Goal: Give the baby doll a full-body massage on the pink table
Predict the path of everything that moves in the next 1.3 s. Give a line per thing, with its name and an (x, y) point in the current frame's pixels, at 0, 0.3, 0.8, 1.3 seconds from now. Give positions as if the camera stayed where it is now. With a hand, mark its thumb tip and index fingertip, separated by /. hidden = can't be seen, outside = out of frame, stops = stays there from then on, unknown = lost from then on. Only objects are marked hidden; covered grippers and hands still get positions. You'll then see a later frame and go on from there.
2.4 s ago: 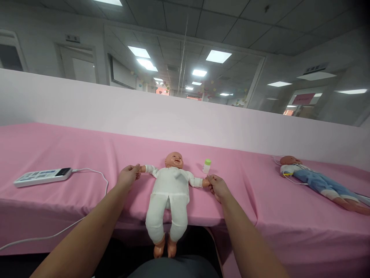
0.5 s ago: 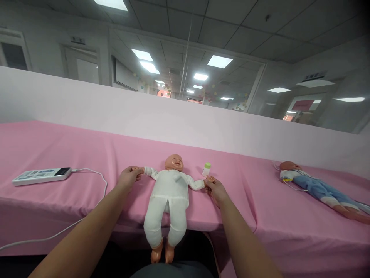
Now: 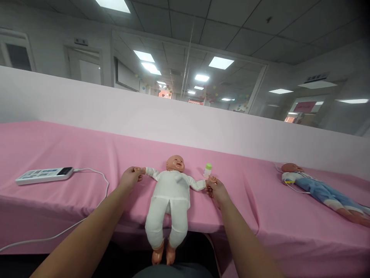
right hand: (206, 180)/(207, 181) (199, 177)/(201, 174) (182, 185)/(180, 176) (181, 188)/(175, 182)

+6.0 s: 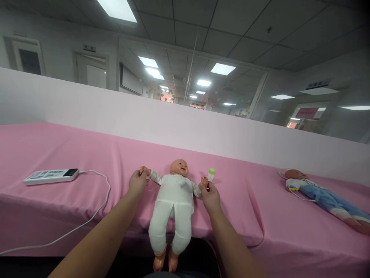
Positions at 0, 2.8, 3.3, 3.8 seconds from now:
left hand: (148, 170)/(146, 173) (156, 276)/(169, 266) unknown

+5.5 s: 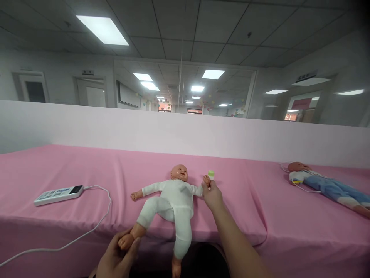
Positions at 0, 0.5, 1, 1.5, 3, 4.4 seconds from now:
left hand: (143, 232)/(136, 228) (167, 202)/(164, 202) (149, 236)/(145, 230) (151, 228)/(147, 224) (149, 234)/(145, 229) (152, 231)/(150, 226)
right hand: (203, 183)/(203, 181) (179, 191)/(175, 186) (206, 184)/(206, 187) (204, 178)/(204, 178) (197, 178)/(199, 174) (194, 179)/(195, 173)

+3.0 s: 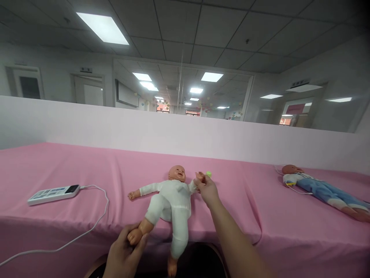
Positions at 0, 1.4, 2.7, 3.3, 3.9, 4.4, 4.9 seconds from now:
left hand: (147, 235)/(143, 230) (150, 232)/(148, 227) (150, 225)/(148, 223) (149, 233)/(147, 231) (135, 265)/(134, 259) (141, 196)/(135, 186) (143, 188)/(140, 182)
right hand: (195, 180)/(197, 175) (192, 180)/(193, 174) (192, 181)/(194, 175) (194, 185)/(195, 181) (222, 205)/(227, 203) outside/(170, 275) outside/(169, 266)

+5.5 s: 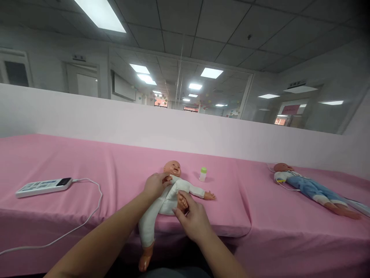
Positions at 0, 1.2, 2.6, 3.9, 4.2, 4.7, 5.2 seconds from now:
right hand: (175, 210)/(178, 193) (181, 253)/(172, 232) (183, 248)/(176, 228) (177, 252)/(172, 231) (176, 213)/(174, 198) (177, 218)/(176, 201) (169, 264)/(165, 239)

